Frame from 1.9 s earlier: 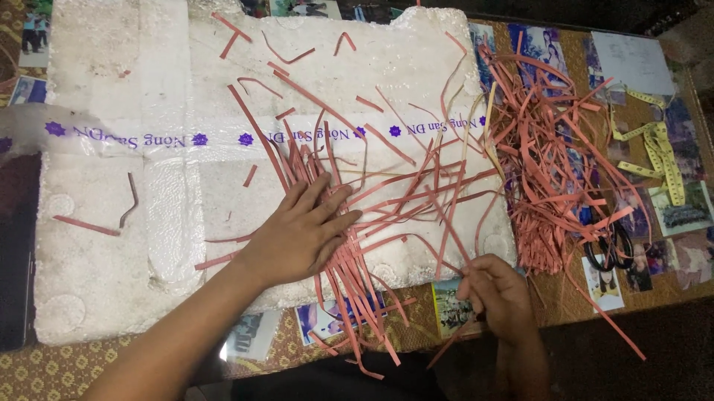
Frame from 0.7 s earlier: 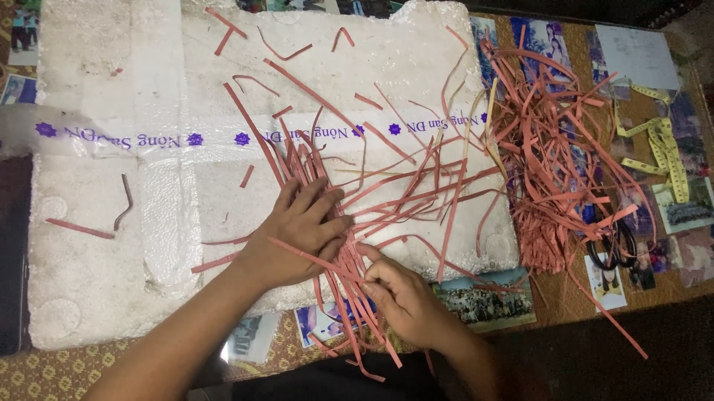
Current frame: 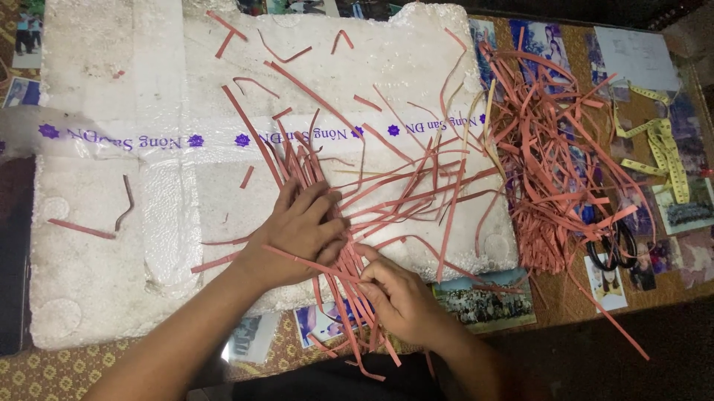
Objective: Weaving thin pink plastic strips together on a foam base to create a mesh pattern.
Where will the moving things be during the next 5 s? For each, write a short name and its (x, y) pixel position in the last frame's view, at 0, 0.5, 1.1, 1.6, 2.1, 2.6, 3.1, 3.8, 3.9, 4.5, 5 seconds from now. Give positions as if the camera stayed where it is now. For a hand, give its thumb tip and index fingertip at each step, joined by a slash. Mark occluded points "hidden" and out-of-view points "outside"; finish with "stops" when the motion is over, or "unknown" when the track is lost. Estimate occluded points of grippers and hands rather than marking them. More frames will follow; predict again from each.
thin pink plastic strip: (357, 280) (376, 257) (379, 276) (391, 251) (347, 240) (349, 245) (347, 246) (347, 237) (347, 237) (417, 230) (438, 283)
left hand: (343, 241)/(340, 227) (346, 248)/(346, 225) (329, 272)/(347, 223) (320, 285)/(344, 231) (318, 283)/(345, 225) (318, 282)/(346, 224) (314, 279)/(345, 223) (318, 279)/(344, 226) (321, 278)/(344, 226) (350, 254)/(351, 228) (350, 254)/(360, 232)
right hand: (364, 287)/(372, 295) (381, 270)/(377, 279) (384, 286)/(384, 296) (401, 261)/(394, 236) (359, 256)/(358, 261) (361, 260)/(361, 261) (357, 261)/(355, 258) (362, 253)/(350, 256) (361, 253)/(351, 255) (412, 245)/(407, 217) (442, 294)/(436, 274)

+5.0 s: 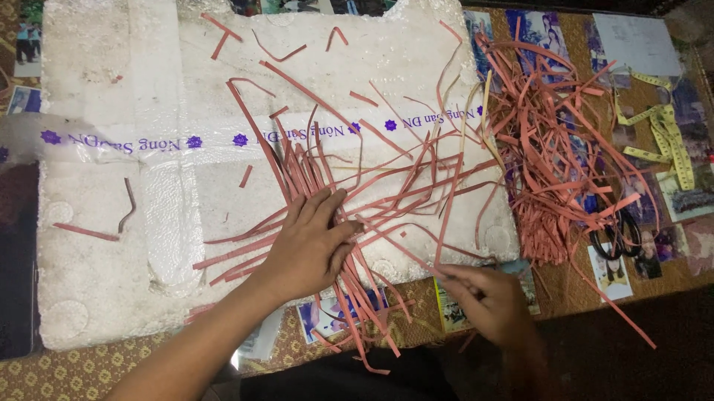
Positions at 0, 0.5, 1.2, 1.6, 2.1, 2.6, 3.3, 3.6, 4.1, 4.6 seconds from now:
thin pink plastic strip: (440, 275) (402, 253) (436, 271) (436, 275) (430, 274) (430, 280) (419, 268) (414, 265) (417, 264) (409, 262)
left hand: (351, 247)/(360, 226) (352, 249)/(364, 231) (350, 248)/(354, 231) (353, 247)/(357, 224) (354, 246)/(363, 219) (354, 247)/(362, 215) (353, 248)/(360, 219) (356, 245)/(363, 223) (353, 233)/(352, 223) (363, 229)/(361, 219)
right hand: (444, 285)/(437, 266) (397, 258)/(390, 244) (437, 277)/(430, 267) (436, 285)/(428, 261) (428, 281)/(420, 272) (429, 287)/(420, 268) (420, 279)/(410, 259) (411, 273)/(407, 236) (421, 275)/(409, 248) (413, 269)/(403, 252)

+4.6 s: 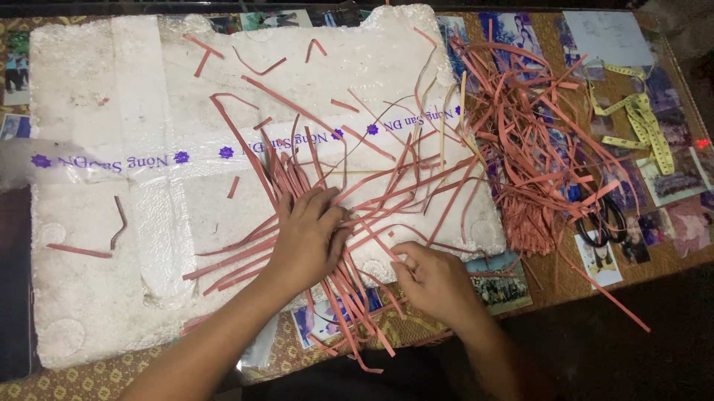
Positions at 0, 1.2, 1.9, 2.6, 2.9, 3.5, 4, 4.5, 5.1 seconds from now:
thin pink plastic strip: (396, 260) (383, 252) (383, 253) (389, 258) (387, 256) (390, 261) stops
right hand: (401, 266)/(390, 251) (356, 222)/(358, 220) (358, 222)/(351, 205) (357, 218)/(359, 211) (368, 220)/(373, 216) (364, 228)/(363, 221) (360, 219)/(360, 214) (354, 215)/(361, 214) (359, 219)/(363, 226)

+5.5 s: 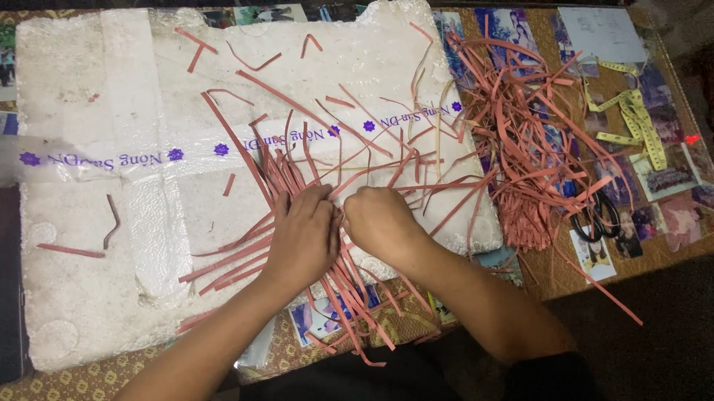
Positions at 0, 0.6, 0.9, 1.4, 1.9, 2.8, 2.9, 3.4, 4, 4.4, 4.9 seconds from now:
thin pink plastic strip: (388, 261) (379, 256) hidden hidden hidden (381, 257) (380, 257) (365, 252) (371, 265) (372, 266) (366, 258)
left hand: (339, 220)/(331, 219) (339, 221)/(334, 219) (340, 219)/(339, 218) (337, 218)/(337, 221) (339, 229)/(342, 224) (348, 243)/(335, 220) (346, 241)/(335, 222) (346, 238)/(347, 222) (350, 239)/(351, 219) (353, 243)/(354, 223) (348, 247)/(348, 226)
right hand: (354, 213)/(359, 219) (358, 217)/(362, 220) (359, 217)/(363, 222) (360, 217)/(362, 225) (358, 206)/(356, 213) (386, 268)/(381, 257) (382, 267)/(376, 257) (368, 267)/(363, 254) (372, 281)/(371, 275) (378, 283)/(377, 286) (372, 200)/(366, 194)

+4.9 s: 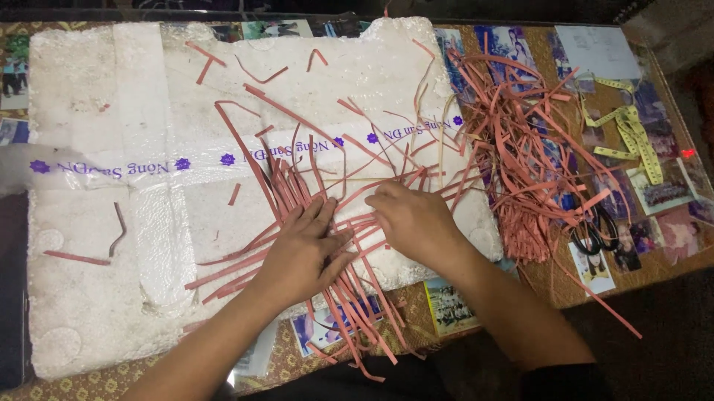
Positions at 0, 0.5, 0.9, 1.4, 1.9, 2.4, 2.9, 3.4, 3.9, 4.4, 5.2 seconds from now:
thin pink plastic strip: (369, 271) (369, 271) (369, 271) (369, 271) (372, 276) (372, 284) (378, 269) (370, 263) (367, 258) (367, 261) (371, 256)
left hand: (352, 259)/(352, 238) (352, 260)/(352, 240) (352, 259)/(351, 241) (353, 258)/(350, 233) (355, 256)/(344, 218) (356, 255)/(344, 220) stops
right hand: (376, 212)/(370, 207) (379, 213)/(372, 219) (376, 211)/(368, 213) (378, 220)/(377, 229) (376, 292)/(386, 290) (378, 313)/(371, 280) (379, 283)/(374, 260) (363, 225)/(358, 219) (352, 216)/(348, 204) (349, 208)/(344, 200) (347, 216)/(346, 216)

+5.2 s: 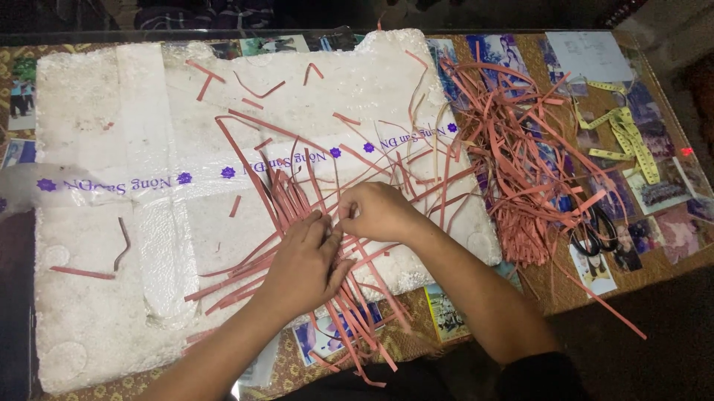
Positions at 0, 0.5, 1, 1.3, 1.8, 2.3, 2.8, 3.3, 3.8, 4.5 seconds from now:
thin pink plastic strip: (369, 262) (380, 257) (363, 248) (360, 248) (363, 256) (366, 256) (365, 258) (370, 256) stops
left hand: (351, 264)/(342, 231) (352, 263)/(341, 231) (350, 260)/(341, 234) (351, 257)/(342, 233) (334, 235)/(338, 225) (339, 207)/(341, 202) (335, 217)/(334, 206) (332, 216)/(332, 212) (339, 224)/(335, 217) (331, 207)/(338, 197)
right hand: (344, 223)/(344, 223) (345, 220)/(338, 224) (343, 195)/(338, 195) (347, 201)/(345, 198) (353, 218)/(351, 214) (353, 221)/(353, 209) (352, 219)/(351, 209) (352, 220)/(349, 213) (355, 219)/(354, 214) (352, 220)/(348, 217)

